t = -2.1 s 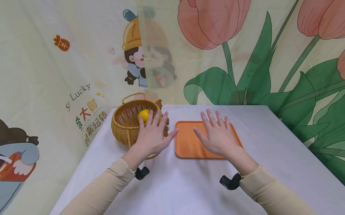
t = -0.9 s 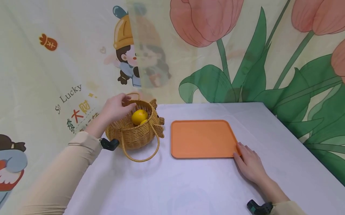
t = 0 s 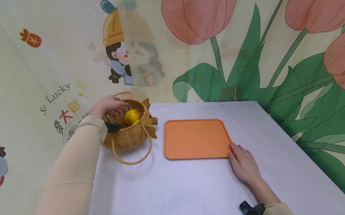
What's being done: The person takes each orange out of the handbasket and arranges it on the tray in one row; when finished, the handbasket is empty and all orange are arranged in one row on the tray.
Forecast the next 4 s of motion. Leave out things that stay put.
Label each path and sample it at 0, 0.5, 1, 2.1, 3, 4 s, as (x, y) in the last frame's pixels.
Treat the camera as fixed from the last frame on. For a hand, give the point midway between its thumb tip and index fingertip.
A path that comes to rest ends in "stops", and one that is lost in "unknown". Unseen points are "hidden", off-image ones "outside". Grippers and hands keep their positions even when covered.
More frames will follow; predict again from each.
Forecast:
orange: (132, 118) (132, 118) (132, 118) (133, 117) (130, 118) (125, 120)
left hand: (125, 104) (127, 107) (127, 107) (133, 115) (131, 114) (129, 119)

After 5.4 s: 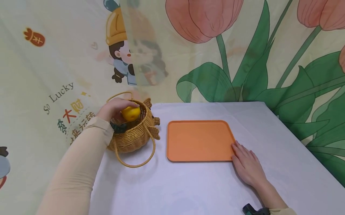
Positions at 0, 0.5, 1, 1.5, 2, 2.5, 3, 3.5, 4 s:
orange: (131, 112) (135, 107) (147, 101) (157, 102) (167, 105) (176, 111) (183, 116) (190, 119) (192, 119)
left hand: (134, 106) (138, 99) (150, 96) (160, 97) (171, 101) (180, 106) (187, 111) (193, 114) (194, 113)

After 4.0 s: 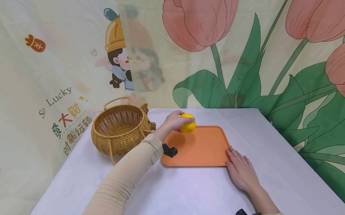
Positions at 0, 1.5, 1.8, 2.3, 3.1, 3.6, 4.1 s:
orange: (187, 123) (194, 128) (196, 129) (200, 130) (202, 130) stops
left hand: (189, 118) (195, 123) (196, 125) (199, 126) (202, 125) stops

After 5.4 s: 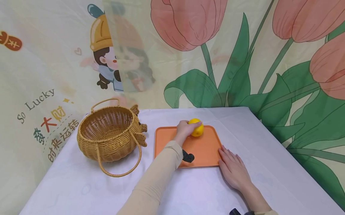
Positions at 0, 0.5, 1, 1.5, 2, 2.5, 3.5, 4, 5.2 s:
left hand: (195, 123) (195, 123) (195, 123) (195, 123) (192, 122) (190, 118) (165, 104) (144, 101) (120, 109)

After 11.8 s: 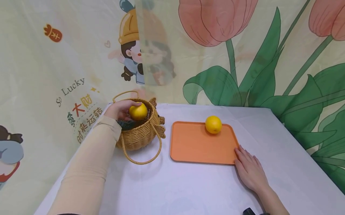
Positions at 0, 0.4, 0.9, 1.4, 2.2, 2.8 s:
orange: (139, 112) (138, 110) (138, 108) (140, 106) (144, 100) (151, 100)
left hand: (139, 106) (139, 104) (137, 102) (139, 99) (144, 92) (151, 93)

